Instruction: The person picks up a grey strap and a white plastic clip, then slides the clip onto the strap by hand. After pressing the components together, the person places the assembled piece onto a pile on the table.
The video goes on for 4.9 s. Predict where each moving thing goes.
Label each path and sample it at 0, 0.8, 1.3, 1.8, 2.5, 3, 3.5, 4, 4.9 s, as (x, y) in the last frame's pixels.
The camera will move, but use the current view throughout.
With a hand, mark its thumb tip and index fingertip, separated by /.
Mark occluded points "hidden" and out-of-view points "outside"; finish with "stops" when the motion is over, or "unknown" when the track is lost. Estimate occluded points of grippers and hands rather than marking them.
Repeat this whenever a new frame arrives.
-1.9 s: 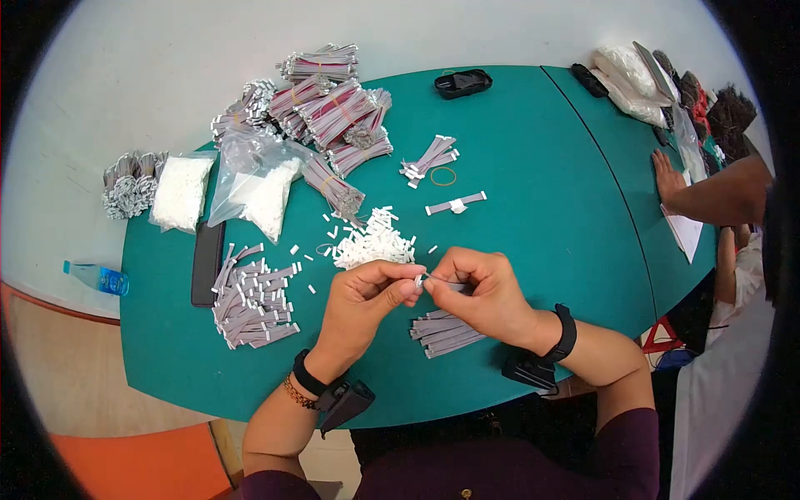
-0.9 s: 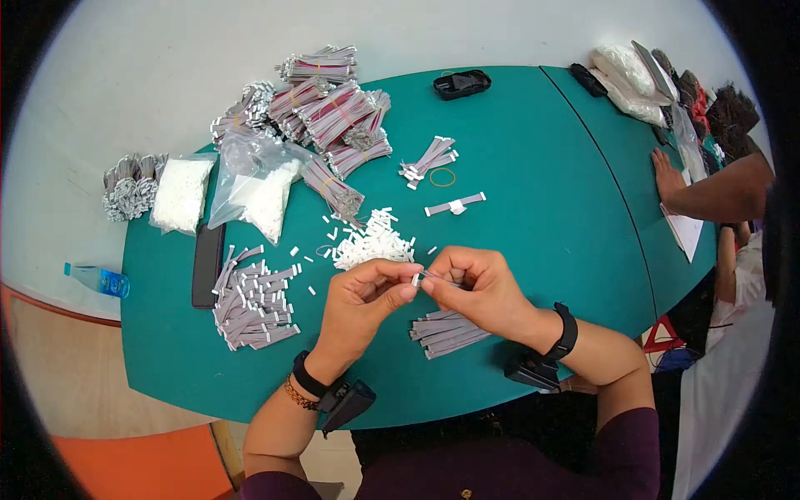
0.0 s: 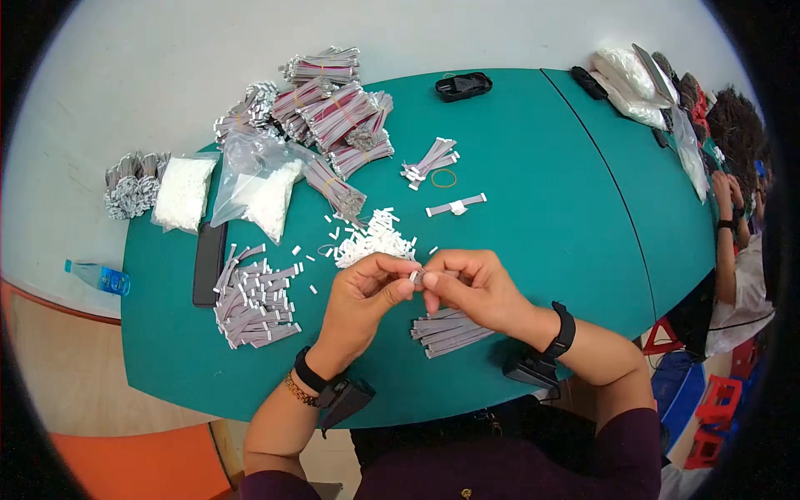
grey strap: (440, 276) (435, 281) (425, 284) (421, 288) (422, 282) (420, 284) stops

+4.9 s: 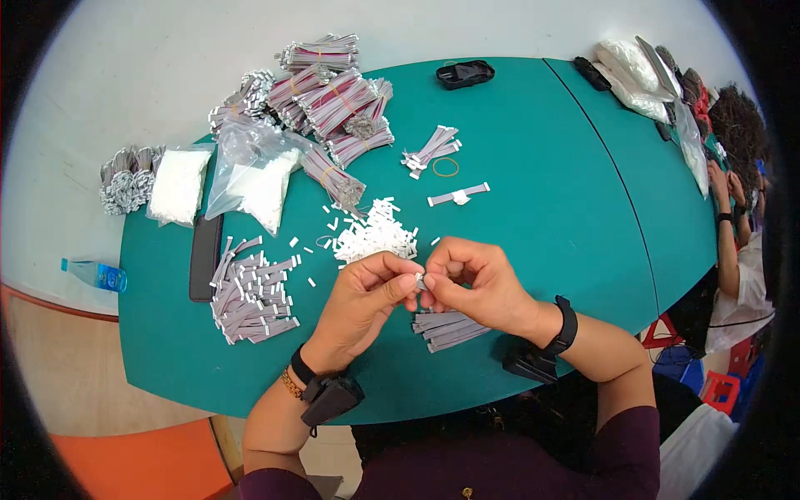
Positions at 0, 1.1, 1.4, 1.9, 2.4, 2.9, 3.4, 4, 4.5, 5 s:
grey strap: (424, 282) (425, 283) (428, 279) (429, 281) (418, 272) (424, 278) (420, 258) (429, 261) (410, 267) (416, 282)
white plastic clip: (418, 278) (420, 278) (418, 274) (416, 277) (409, 269) (411, 273) (425, 285) (443, 299) (437, 303) (431, 307)
left hand: (409, 278)/(416, 272) (413, 282)/(418, 274) (414, 279)/(416, 267) (413, 282)/(417, 271) (406, 275)/(409, 266) (409, 279)/(409, 269) (386, 258)/(384, 252) (413, 275)/(403, 254) (396, 261)/(399, 258) (396, 264)/(399, 258)
right hand: (427, 281)/(433, 285) (429, 280)/(434, 286) (428, 277)/(433, 281) (427, 279)/(430, 284) (423, 275)/(424, 277) (422, 279)/(424, 275) (427, 260)/(427, 259) (420, 253)/(420, 256) (409, 270)/(410, 270) (411, 271)/(412, 274)

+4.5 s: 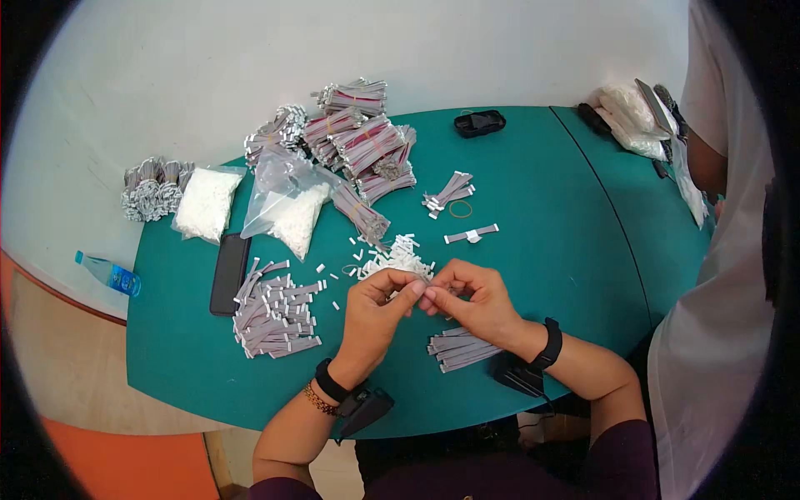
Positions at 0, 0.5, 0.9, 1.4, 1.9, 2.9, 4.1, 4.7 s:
grey strap: (432, 291) (437, 304) (438, 305) (440, 300) (432, 289) (445, 274) (439, 286) (442, 287)
left hand: (421, 285)/(422, 284) (422, 288)/(423, 283) (420, 287)/(420, 282) (420, 286)/(419, 284) (419, 289)/(416, 289) (397, 310)/(396, 303) (419, 290)/(423, 278) (422, 292)/(428, 281)
right hand: (431, 294)/(432, 294) (433, 294)/(434, 297) (431, 295)/(432, 298) (435, 282)/(429, 287) (429, 288)/(432, 294) (441, 281)/(446, 285) (439, 290)/(443, 295) (439, 293)/(443, 297)

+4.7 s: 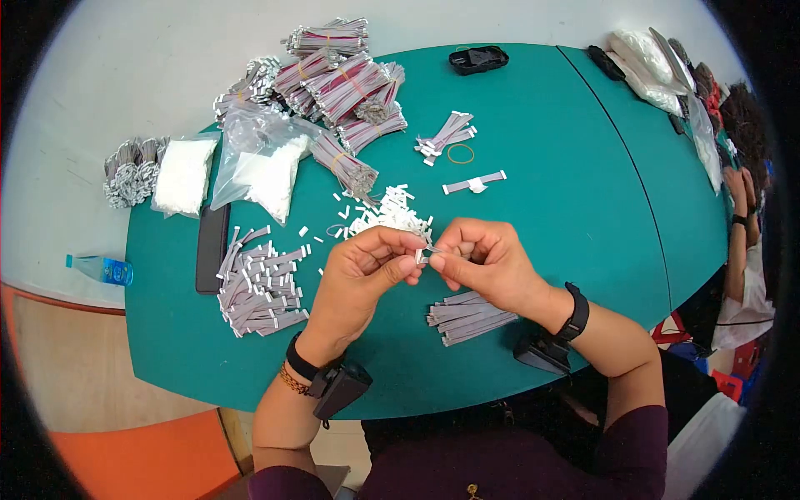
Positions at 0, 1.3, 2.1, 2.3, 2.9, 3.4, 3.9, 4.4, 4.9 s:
grey strap: (440, 252) (457, 258) (453, 257) (452, 258) (455, 262) (439, 257) (445, 260) (447, 257) (454, 263)

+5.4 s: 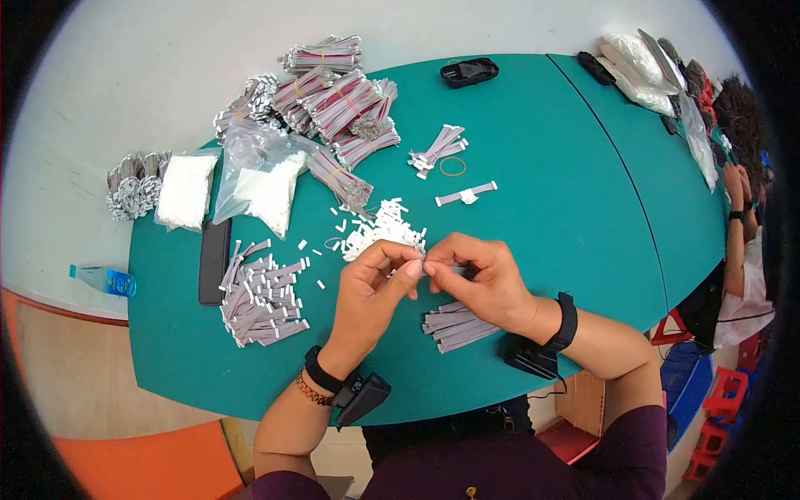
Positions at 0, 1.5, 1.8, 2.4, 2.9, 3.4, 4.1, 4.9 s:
grey strap: (440, 267) (427, 277) (429, 276) (431, 277) (430, 275) (423, 276) (420, 272) (425, 278)
left hand: (414, 263)/(417, 262) (411, 265)/(414, 279) (414, 267)/(415, 280) (419, 270)/(416, 280) (417, 272)/(412, 279) (414, 269)/(407, 278) (408, 263)/(403, 275) (415, 270)/(408, 282)
right hand: (432, 267)/(433, 270) (431, 274)/(433, 282) (431, 275)/(436, 281) (432, 279)/(438, 284) (430, 275)/(434, 283) (427, 277)/(430, 284) (427, 269)/(427, 273) (424, 275)/(431, 287)

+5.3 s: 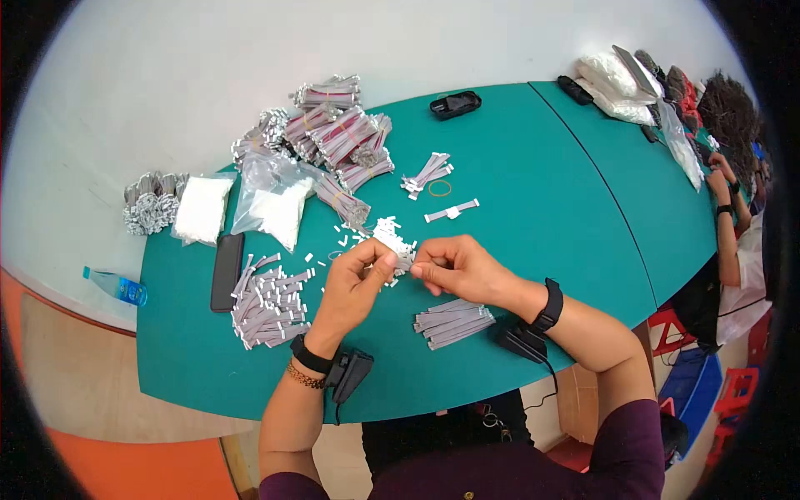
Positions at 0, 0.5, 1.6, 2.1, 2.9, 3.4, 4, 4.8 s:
grey strap: (406, 266) (394, 257) (449, 316) (443, 286) (437, 253) (423, 266) (427, 265) (424, 276)
left hand: (393, 258)/(392, 270) (363, 247)/(362, 259) (360, 295)/(358, 285) (384, 289)/(382, 285) (396, 259)/(403, 251) (395, 267)/(402, 254) (402, 274)/(407, 264) (407, 274)/(409, 272)
right hand: (415, 269)/(425, 282) (426, 257)/(431, 267) (444, 321)/(448, 315) (432, 280)/(433, 282) (430, 242)/(422, 254) (423, 265)/(419, 271) (423, 267)/(424, 276) (419, 277)/(419, 283)

